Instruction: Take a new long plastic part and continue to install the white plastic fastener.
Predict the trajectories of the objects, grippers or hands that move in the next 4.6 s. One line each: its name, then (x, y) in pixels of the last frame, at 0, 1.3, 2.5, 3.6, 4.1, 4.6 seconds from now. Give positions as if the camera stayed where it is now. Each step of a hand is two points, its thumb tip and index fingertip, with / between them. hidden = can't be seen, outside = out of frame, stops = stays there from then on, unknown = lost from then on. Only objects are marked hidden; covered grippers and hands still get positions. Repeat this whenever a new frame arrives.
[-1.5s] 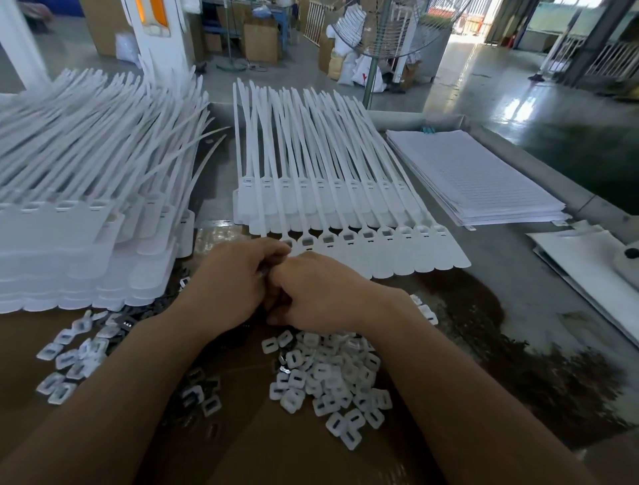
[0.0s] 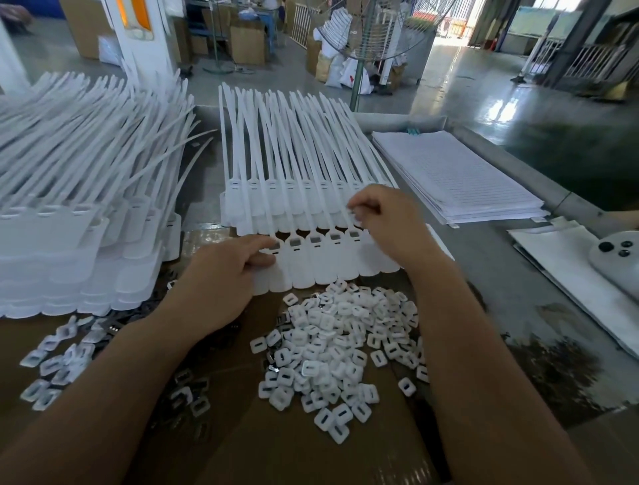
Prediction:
right hand: (352, 204)/(342, 205) (333, 226)/(331, 218) (295, 257)/(292, 247) (400, 233)/(396, 226) (397, 233)/(401, 230) (412, 230)/(398, 215)

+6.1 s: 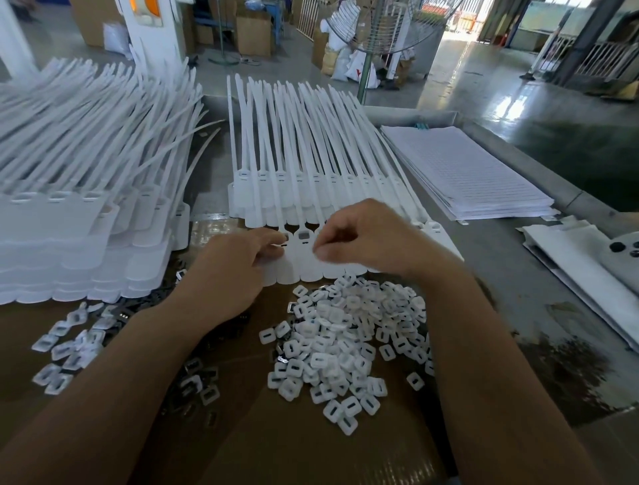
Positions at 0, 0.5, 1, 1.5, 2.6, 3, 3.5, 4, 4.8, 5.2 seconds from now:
white plastic fastener: hidden hidden hidden hidden hidden hidden hidden (296, 283) (300, 249) (302, 232)
small metal clip: (292, 308) (298, 311) (292, 311) (360, 212) (432, 224) stops
left hand: (250, 252)/(287, 220) (247, 258)/(288, 222) (252, 253)/(286, 219) (246, 250)/(285, 218) (247, 254)/(286, 218) (244, 256)/(285, 220) (255, 252)/(291, 240) (264, 260)/(290, 245) (266, 269)/(285, 270) (281, 264)/(290, 258)
right hand: (310, 255)/(309, 252) (298, 306)/(288, 298) (287, 306)/(284, 303) (357, 212)/(354, 206) (437, 226)/(429, 221) (432, 222)/(433, 213) (438, 211)/(427, 205) (294, 269)/(288, 265) (280, 273)/(311, 278) (298, 227)/(302, 240)

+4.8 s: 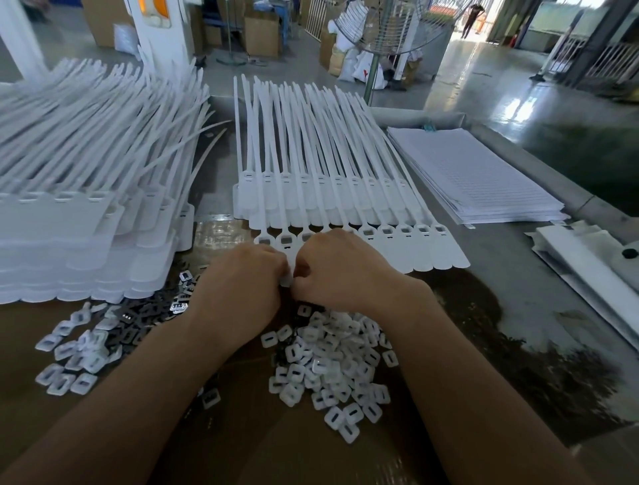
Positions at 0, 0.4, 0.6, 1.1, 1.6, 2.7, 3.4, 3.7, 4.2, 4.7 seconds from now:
white plastic fastener: (304, 255) (306, 237) (299, 231) (266, 236) (266, 238) (233, 260) stops
left hand: (270, 273)/(288, 275) (284, 270)/(294, 263) (285, 272)/(291, 264) (283, 267)/(296, 264) (284, 269)/(295, 264) (287, 268)/(297, 262) (291, 269)/(294, 269) (289, 269)/(297, 263) (286, 268)/(297, 265) (284, 267)/(296, 257)
right hand: (284, 278)/(314, 284) (302, 232)/(306, 245) (301, 224)/(299, 229) (273, 232)/(268, 238) (278, 236)/(272, 238) (268, 242)/(243, 239) (296, 309)/(293, 302) (292, 264)/(290, 260) (273, 234)/(259, 241) (272, 235)/(268, 226)

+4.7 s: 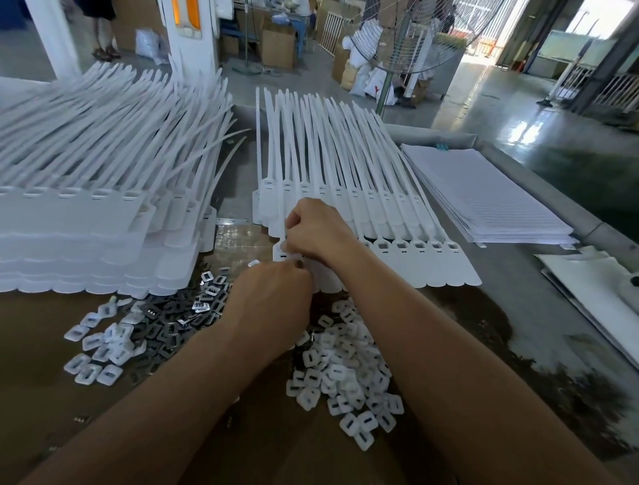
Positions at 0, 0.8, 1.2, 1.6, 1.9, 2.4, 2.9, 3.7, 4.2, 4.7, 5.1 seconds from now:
white plastic fastener: hidden (337, 308) (336, 316) (334, 292) (310, 239) (300, 246) (302, 246) stops
white plastic fastener: hidden hidden hidden hidden hidden hidden hidden (335, 312) (341, 287) (330, 239) (322, 246)
left hand: (302, 274)/(312, 265) (298, 278)/(309, 278) (297, 283)/(306, 282) (302, 280)/(307, 277) stops
right hand: (289, 242)/(287, 233) (329, 299)/(326, 296) (330, 308)/(332, 305) (326, 291)/(330, 286) (310, 242)/(306, 243) (313, 240)/(303, 244) (309, 242)/(308, 245) (321, 298)/(319, 295) (331, 273)/(336, 278) (328, 247)/(330, 245) (322, 239)/(316, 241)

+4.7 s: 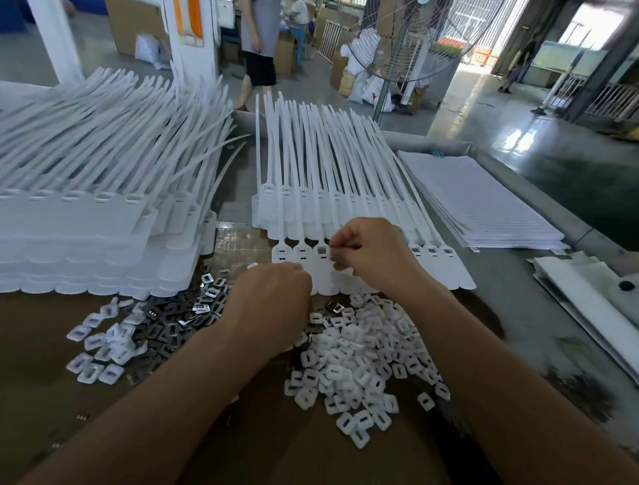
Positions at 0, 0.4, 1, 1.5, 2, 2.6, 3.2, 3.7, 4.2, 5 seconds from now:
white plastic fastener: hidden hidden hidden hidden (354, 299) (352, 259) (339, 248) stops
right hand: (325, 250)/(327, 247) (319, 242)/(314, 244) (326, 244)/(322, 236) (321, 245)/(323, 241) (341, 301)/(341, 295) (345, 255)/(348, 253) (339, 244)/(332, 242) (335, 251)/(331, 244) (342, 248)/(342, 242) (368, 305)/(367, 302)

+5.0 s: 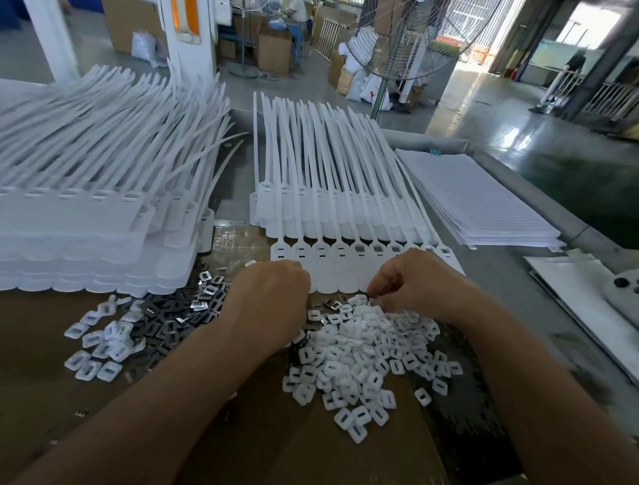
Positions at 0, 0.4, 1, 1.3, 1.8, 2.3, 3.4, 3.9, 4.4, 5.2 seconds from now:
white plastic fastener: (372, 300) (372, 255) (357, 246) stops
white plastic fastener: hidden hidden hidden hidden hidden hidden (384, 299) (386, 281) (383, 239) (374, 247)
right hand: (365, 302)/(364, 299) (368, 257)/(368, 254) (356, 238)/(356, 243) (356, 244)/(357, 246) (353, 246)/(358, 235) (355, 242)/(363, 240) (374, 297)/(379, 294) (381, 281)/(383, 277) (384, 240)/(377, 238) (371, 246)/(368, 240)

